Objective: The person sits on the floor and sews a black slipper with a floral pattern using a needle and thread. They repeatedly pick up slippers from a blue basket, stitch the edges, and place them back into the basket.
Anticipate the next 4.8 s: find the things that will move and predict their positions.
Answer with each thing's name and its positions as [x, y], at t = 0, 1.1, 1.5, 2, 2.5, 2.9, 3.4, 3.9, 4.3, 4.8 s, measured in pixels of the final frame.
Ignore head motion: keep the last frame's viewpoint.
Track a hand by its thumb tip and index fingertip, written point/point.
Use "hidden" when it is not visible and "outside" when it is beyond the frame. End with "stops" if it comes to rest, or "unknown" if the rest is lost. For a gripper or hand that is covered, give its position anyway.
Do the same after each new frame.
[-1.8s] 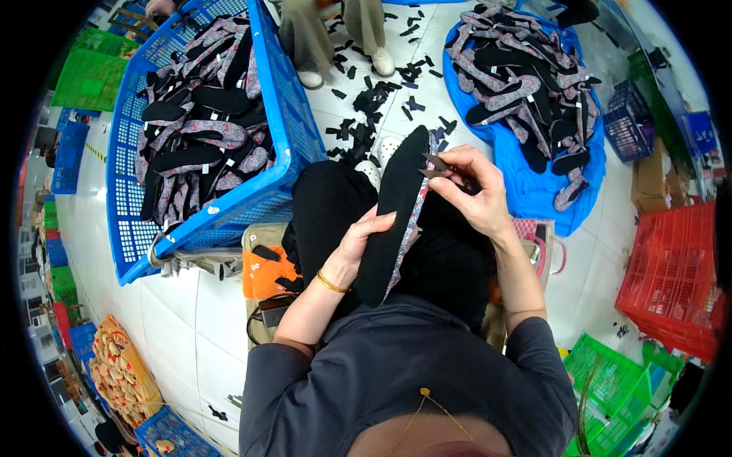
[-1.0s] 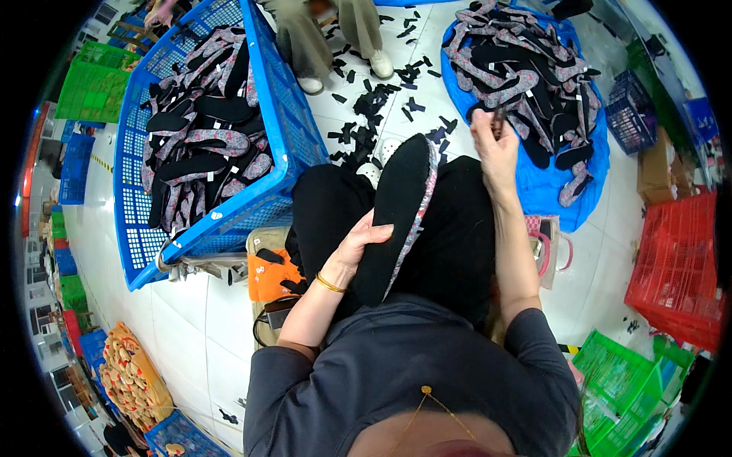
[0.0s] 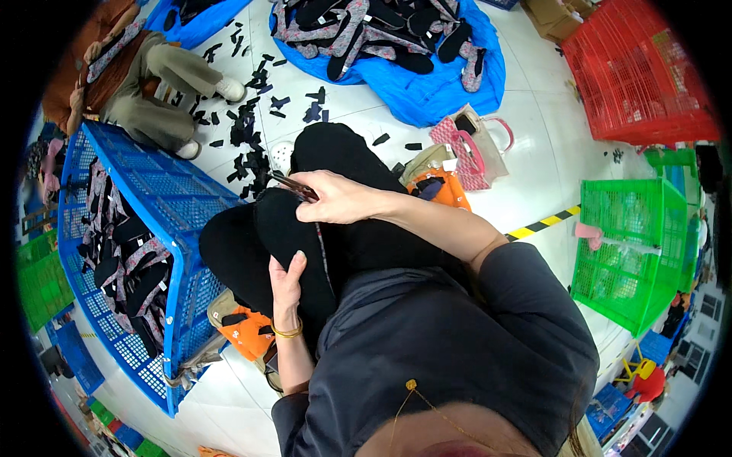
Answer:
black floral slipper: [292, 242] [313, 274] [306, 268] [312, 270] [311, 275] [269, 264] [285, 315] [284, 330] [277, 323] [270, 311]
brown thread snips: [294, 186] hidden hidden hidden hidden [499, 90] [341, 301] [344, 326] [349, 328] [347, 314]
needle with white thread: hidden hidden hidden hidden hidden [481, 117] [317, 319] [301, 339] [301, 340] [311, 323]
left hand: [298, 255]/[288, 233] [320, 276]/[291, 246] [306, 275]/[270, 243] [313, 282]/[283, 252] [311, 277]/[284, 251] [275, 278]/[240, 264] [293, 324]/[263, 334] [295, 339]/[272, 355] [294, 337]/[277, 351] [290, 329]/[291, 337]
right hand: [298, 215]/[288, 199] [491, 152]/[492, 155] [460, 141]/[461, 146] [435, 119]/[439, 123] [442, 119]/[446, 122] [472, 103]/[470, 106] [323, 321]/[313, 315] [317, 340]/[300, 332] [325, 340]/[305, 334] [334, 326]/[315, 317]

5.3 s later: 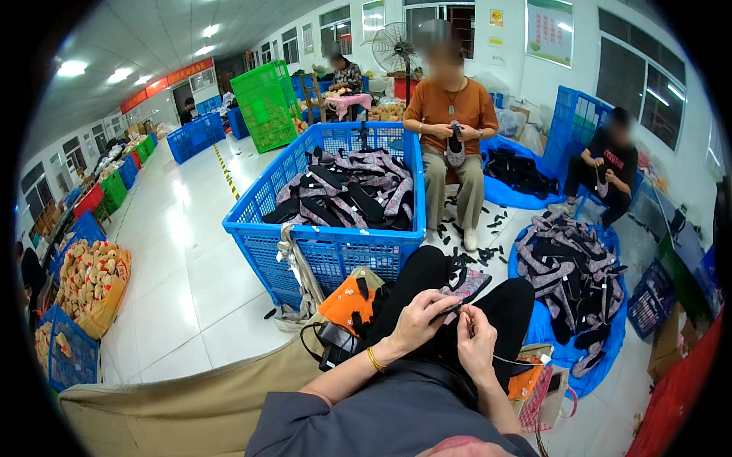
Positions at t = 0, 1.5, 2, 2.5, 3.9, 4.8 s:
black floral slipper: [463, 289] [465, 292] [433, 291] [442, 282] [447, 315] [430, 282]
brown thread snips: [470, 326] [486, 310] [408, 176] [493, 275] [504, 295] hidden
needle with white thread: [461, 308] [465, 297] [444, 281] [443, 284] [471, 320] [593, 303]
left hand: [446, 310]/[457, 295] [443, 310]/[457, 299] [429, 295]/[434, 277] [434, 291]/[435, 271] [444, 319]/[451, 305] [416, 281]/[421, 265]
right hand: [461, 314]/[465, 303] [468, 300]/[471, 298] [403, 185]/[402, 157] [472, 275]/[472, 278] [492, 294]/[487, 294] [602, 309]/[604, 305]

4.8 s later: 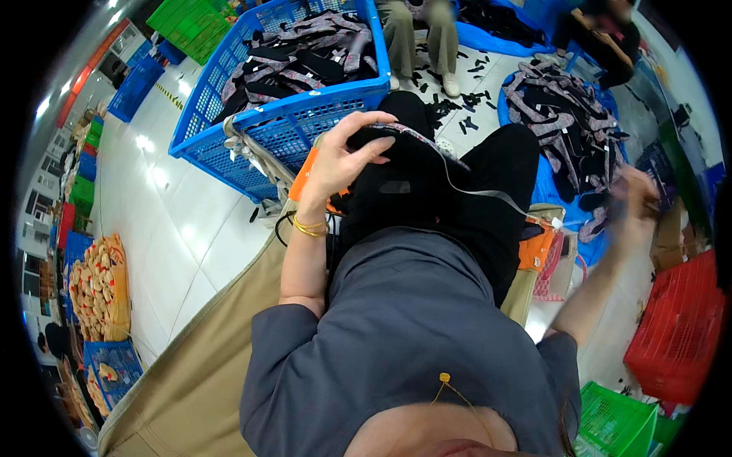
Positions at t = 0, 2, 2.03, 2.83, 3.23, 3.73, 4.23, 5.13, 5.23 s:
black floral slipper: [406, 143] [442, 158] [440, 160] [435, 165] [376, 123] [424, 140] [428, 145] [441, 151] [435, 153]
brown thread snips: hidden [472, 189] [473, 187] [617, 167] [708, 326] [456, 180] [448, 185] [469, 193] [468, 190]
needle with white thread: [615, 177] [451, 166] [450, 163] [574, 151] [699, 291] [424, 151] [425, 151] [443, 164] [440, 164]
left hand: [387, 145]/[390, 123] [426, 173]/[432, 158] [428, 174]/[434, 159] [422, 170]/[426, 152] [348, 120]/[343, 106] [396, 143]/[396, 123] [408, 150]/[406, 132] [421, 171]/[425, 156] [420, 167]/[424, 153]
right hand: [627, 188]/[628, 183] [448, 170]/[451, 160] [449, 169]/[450, 157] [622, 145]/[609, 142] unknown

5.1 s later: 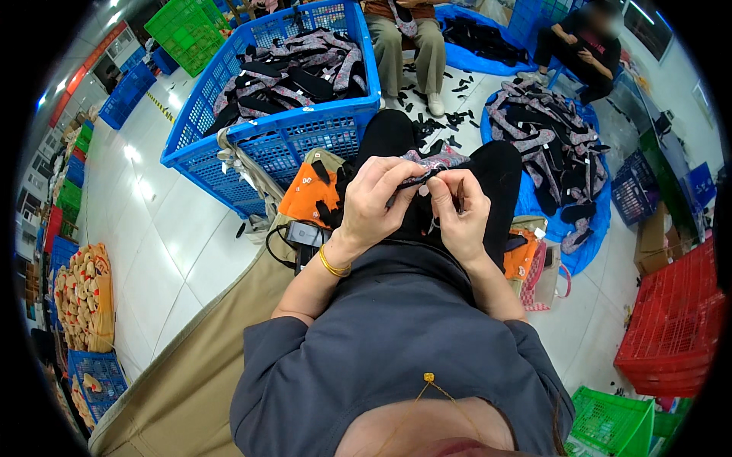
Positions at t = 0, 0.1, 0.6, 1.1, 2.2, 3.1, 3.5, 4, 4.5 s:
black floral slipper: [430, 165] [425, 166] [421, 169] [407, 162] [431, 163] [433, 167] [434, 166] [439, 186] [344, 127]
brown thread snips: [456, 203] [455, 201] [457, 193] [617, 195] [447, 207] [456, 213] [464, 203] [472, 191] [681, 343]
needle with white thread: [432, 177] [429, 177] [421, 164] [570, 193] [425, 168] [437, 178] [445, 177] [448, 179] [671, 312]
left hand: [411, 183]/[416, 168] [411, 179]/[415, 165] [409, 184]/[415, 167] [396, 166]/[401, 150] [409, 169]/[409, 152] [417, 185]/[420, 169] [420, 190]/[428, 174] [433, 197]/[436, 179] [338, 132]/[331, 119]
right hand: [428, 185]/[432, 180] [424, 186]/[430, 181] [430, 185]/[429, 164] [614, 181]/[608, 180] [430, 181]/[431, 168] [435, 189]/[440, 178] [443, 187]/[453, 168] [456, 181]/[455, 179] [693, 337]/[690, 330]

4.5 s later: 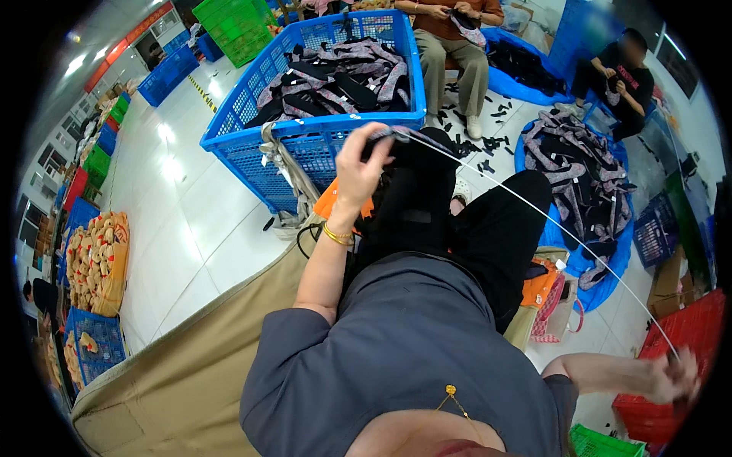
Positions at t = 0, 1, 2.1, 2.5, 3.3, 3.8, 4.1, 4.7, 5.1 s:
black floral slipper: [395, 137] [471, 184] [471, 187] [475, 197] [467, 193] [407, 138] [441, 157] [468, 186] [470, 185]
brown thread snips: [679, 386] [479, 230] [491, 228] [508, 216] [523, 217] [687, 377] [618, 277] [476, 229] [486, 230]
needle with white thread: [675, 354] [468, 188] [477, 199] [482, 198] [491, 193] [683, 344] [578, 227] [461, 190] [470, 197]
left hand: [388, 141]/[384, 128] [452, 190]/[452, 173] [456, 199]/[458, 185] [465, 213]/[472, 202] [463, 202]/[465, 185] [384, 139]/[373, 127] [423, 164]/[415, 145] [452, 189]/[448, 171] [457, 200]/[456, 182]

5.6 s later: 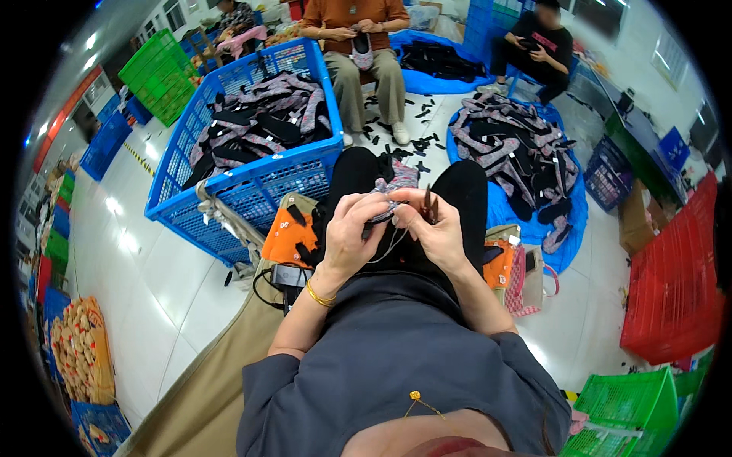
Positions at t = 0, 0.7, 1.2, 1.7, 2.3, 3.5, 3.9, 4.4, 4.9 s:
black floral slipper: [395, 192] [403, 208] [355, 166] [335, 147] [382, 168] [396, 209] [410, 223] [408, 220] [370, 185]
brown thread snips: [430, 207] [535, 197] [626, 279] [674, 348] hidden [633, 206] [608, 213] [657, 247] [663, 406]
needle with white thread: [393, 202] [487, 173] [597, 276] [650, 360] [440, 198] [602, 203] [584, 213] [634, 238] [645, 403]
left hand: [384, 218]/[384, 204] [391, 219]/[397, 205] [323, 174]/[325, 172] [301, 169]/[303, 159] [334, 183]/[338, 180] [352, 189]/[365, 199] [383, 210]/[356, 207] [382, 201]/[361, 192] [369, 196]/[371, 192]
right hand: [399, 208]/[394, 196] [502, 169]/[499, 171] unknown

